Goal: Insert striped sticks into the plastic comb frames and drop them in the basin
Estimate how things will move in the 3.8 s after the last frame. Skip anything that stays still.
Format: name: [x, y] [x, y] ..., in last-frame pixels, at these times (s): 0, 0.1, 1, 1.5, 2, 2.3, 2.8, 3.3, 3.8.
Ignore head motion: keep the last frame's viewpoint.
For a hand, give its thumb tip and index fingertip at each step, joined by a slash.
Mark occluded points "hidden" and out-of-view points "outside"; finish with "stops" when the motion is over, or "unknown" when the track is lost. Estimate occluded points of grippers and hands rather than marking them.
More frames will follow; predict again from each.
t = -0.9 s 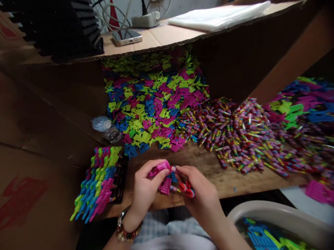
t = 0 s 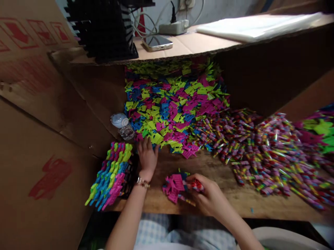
bunch of striped sticks: [195, 185] [196, 183] [202, 185] [197, 189] [198, 191] [199, 196] [203, 176] [194, 176] [201, 190]
yellow-green plastic comb frame: hidden hidden [173, 171] [171, 180] [173, 175] [172, 184] [179, 190] stops
blue plastic comb frame: [154, 150] [154, 150] [154, 150] [154, 150] [154, 150] [154, 150] [154, 148] [171, 164] [177, 173]
left hand: [160, 147]/[155, 141] [154, 141]/[149, 137] [179, 175]/[178, 167] [178, 184]/[179, 179] [180, 180]/[179, 171] [179, 191]/[181, 183] [155, 151]/[155, 142] [174, 164]/[169, 158] [182, 175]/[180, 165]
right hand: [196, 188]/[189, 183] [201, 185]/[192, 177] [195, 182]/[189, 177] [190, 189]/[187, 189] [193, 190]/[186, 181] [191, 195]/[185, 193] [202, 178]/[197, 172] [187, 177]/[184, 173] [194, 186]/[190, 179]

